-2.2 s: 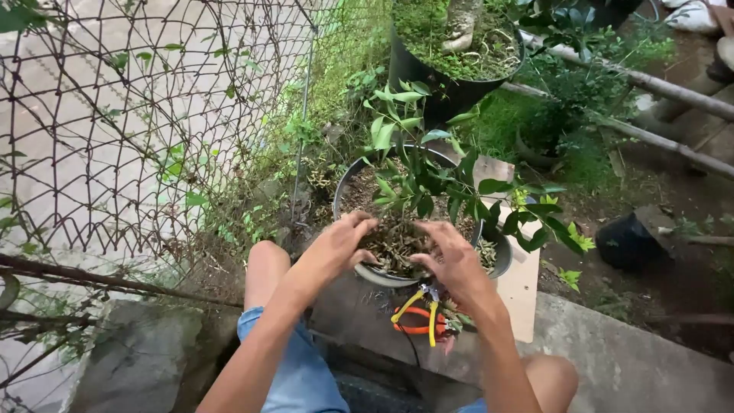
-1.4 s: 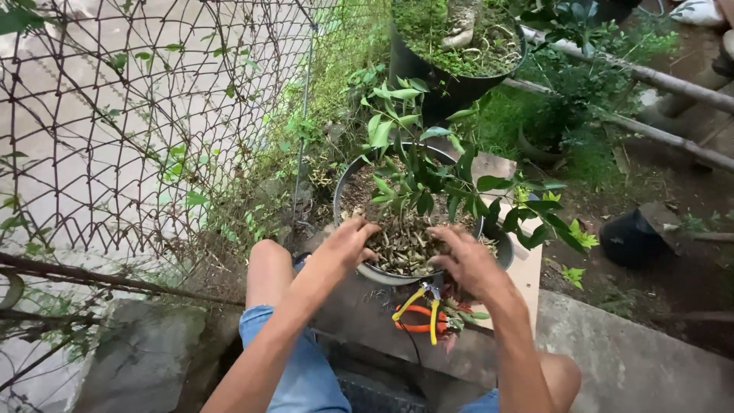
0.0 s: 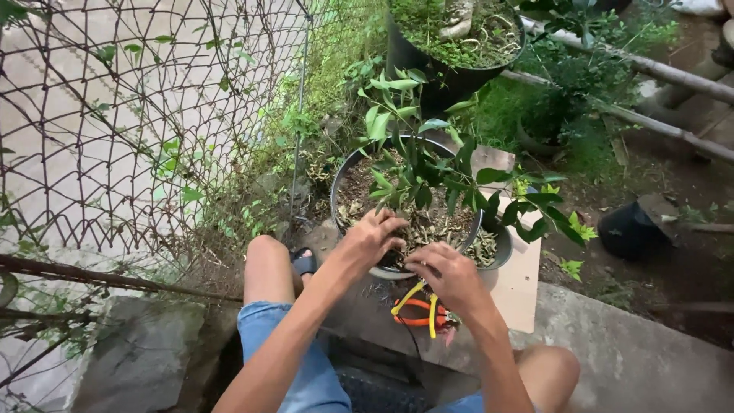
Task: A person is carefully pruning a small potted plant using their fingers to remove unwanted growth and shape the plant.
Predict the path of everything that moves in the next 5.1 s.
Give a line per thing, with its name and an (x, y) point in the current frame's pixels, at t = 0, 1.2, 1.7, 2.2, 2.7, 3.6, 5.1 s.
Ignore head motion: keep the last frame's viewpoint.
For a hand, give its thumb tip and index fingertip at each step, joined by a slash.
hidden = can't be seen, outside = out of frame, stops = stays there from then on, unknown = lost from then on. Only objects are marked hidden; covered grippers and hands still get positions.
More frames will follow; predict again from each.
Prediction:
dry husk mulch: (415, 237) (404, 249) (404, 248) (409, 246) (416, 244) (416, 244) (392, 237)
left hand: (402, 245)/(405, 225) (397, 219)/(396, 214) (396, 221)/(394, 216) (397, 219)/(396, 215) (397, 220)/(395, 215) (388, 220)/(387, 213) (363, 226)/(375, 213)
right hand: (409, 266)/(407, 262) (421, 239)/(420, 231) (418, 240)/(418, 233) (429, 234)/(426, 224) (489, 239)/(494, 239) (476, 229)/(475, 233) (400, 264)/(405, 220)

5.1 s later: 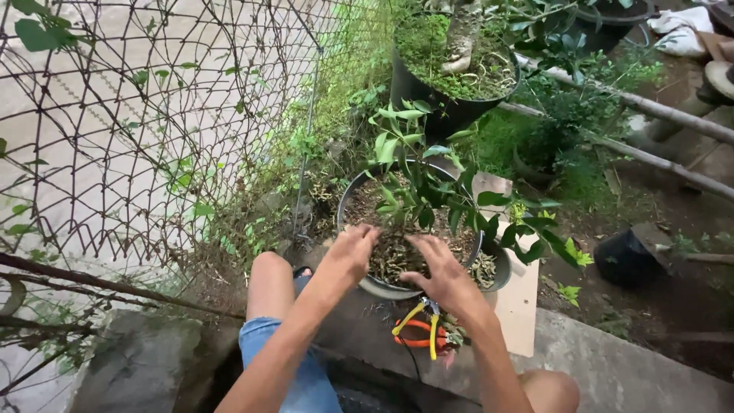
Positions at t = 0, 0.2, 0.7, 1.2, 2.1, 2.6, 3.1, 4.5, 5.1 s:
dry husk mulch: (393, 255) (398, 258) (403, 258) (418, 256) (403, 256) (402, 255) (391, 254) (409, 259) (398, 258)
left hand: (365, 243)/(377, 231) (370, 248)/(375, 231) (388, 261)/(393, 232) (402, 267)/(409, 240) (376, 268)/(380, 233) (390, 256)/(394, 233) (373, 259)/(366, 234) (392, 249)/(392, 233) (391, 251)/(394, 239)
right hand: (401, 280)/(406, 238) (411, 285)/(421, 239) (418, 256)/(422, 233) (414, 293)/(413, 288) (429, 285)/(430, 236) (414, 259)/(411, 237) (401, 269)/(405, 235) (427, 246)/(425, 236) (405, 262)/(409, 239)

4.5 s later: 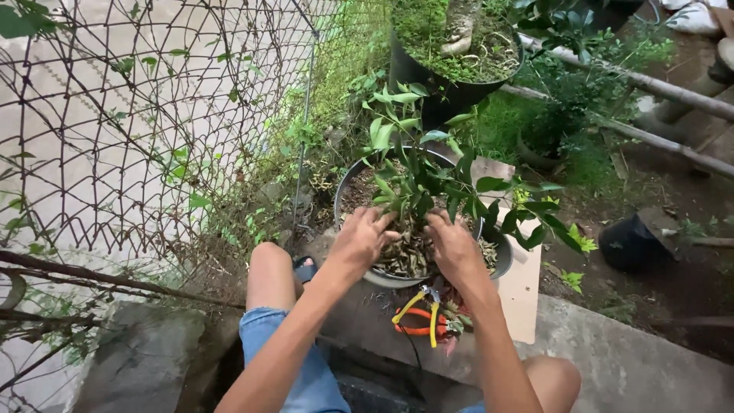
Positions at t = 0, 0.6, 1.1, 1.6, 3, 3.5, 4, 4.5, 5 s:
dry husk mulch: (408, 249) (397, 249) (401, 249) (400, 246) (377, 241) (389, 247) (389, 243) (399, 256) (400, 256)
left hand: (391, 239)/(391, 223) (390, 241)/(393, 229) (396, 249)/(400, 230) (378, 249)/(378, 222) (373, 197)/(374, 206) (375, 200)/(375, 210) (379, 205)/(377, 210) (407, 252)/(406, 222) (401, 241)/(398, 228)
right hand: (427, 236)/(425, 226) (403, 253)/(408, 229) (409, 261)/(409, 232) (413, 259)/(420, 220) (380, 261)/(378, 255) (401, 262)/(404, 235) (392, 245)/(401, 220) (407, 230)/(410, 225) (409, 230)/(416, 229)

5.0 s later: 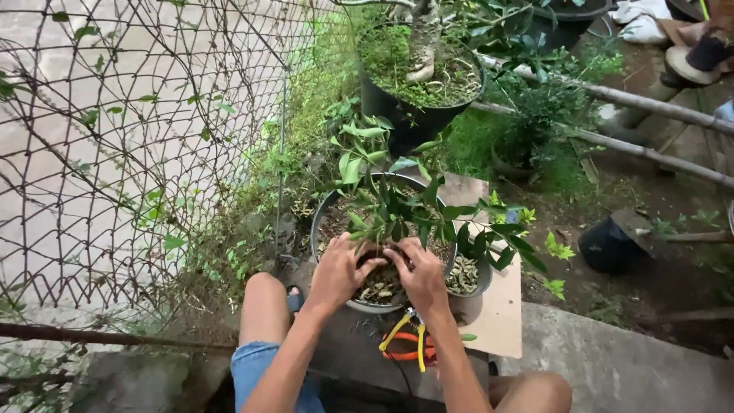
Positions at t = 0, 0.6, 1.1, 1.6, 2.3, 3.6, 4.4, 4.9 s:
dry husk mulch: (380, 279) (386, 281) (398, 275) (398, 275) (375, 278) stops
left hand: (379, 264)/(376, 250) (379, 267)/(373, 250) (387, 267)/(377, 254) (383, 267)/(375, 254) (373, 258)/(367, 246) (372, 257)/(368, 249) (373, 261)/(367, 252) (382, 280)/(376, 248)
right hand: (386, 253)/(393, 250) (396, 250)/(389, 252) (483, 264)/(485, 266) (481, 268)/(483, 257) (374, 266)/(382, 243) (382, 258)/(383, 251) (384, 258)/(386, 251) (393, 267)/(396, 256)

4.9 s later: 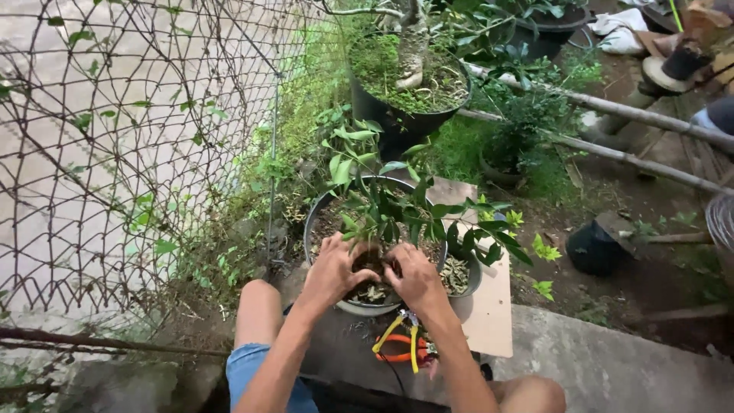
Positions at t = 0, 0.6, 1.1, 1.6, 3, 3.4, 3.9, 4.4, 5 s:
left hand: (374, 281)/(368, 249) (376, 269)/(369, 248) (371, 263)/(373, 254) (356, 251)/(355, 248) (368, 254)/(366, 244) (363, 254)/(361, 243) (342, 248)/(342, 237) (369, 284)/(357, 246) (369, 277)/(372, 253)
right hand: (385, 268)/(387, 257) (388, 271)/(389, 265) (458, 270)/(463, 268) (380, 257)/(385, 251) (389, 256)/(388, 248) (399, 253)/(391, 244) (396, 251)/(398, 254) (385, 289)/(388, 251) (390, 272)/(379, 251)

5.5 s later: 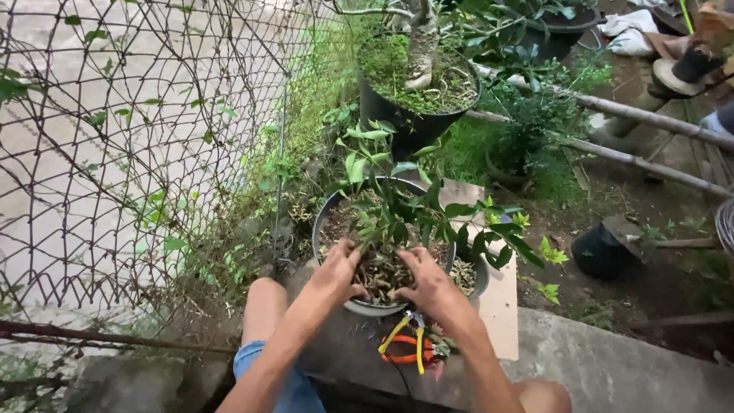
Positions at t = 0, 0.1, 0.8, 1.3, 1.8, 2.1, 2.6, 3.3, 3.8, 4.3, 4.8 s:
left hand: (365, 292)/(362, 245) (376, 283)/(374, 246) (374, 277)/(373, 254) (390, 281)/(376, 242) (363, 244)/(360, 243) (364, 246)/(356, 241) (389, 268)/(383, 254) (364, 270)/(364, 250) (357, 294)/(361, 255) (379, 284)/(369, 248) (369, 274)/(358, 254)
right hand: (400, 300)/(397, 256) (391, 286)/(387, 250) (381, 275)/(385, 257) (381, 266)/(382, 251) (434, 239)/(425, 235) (438, 228)/(417, 226) (414, 263)/(403, 246) (399, 277)/(394, 254) (393, 286)/(394, 261) (392, 268)/(390, 256) (393, 281)/(390, 261)

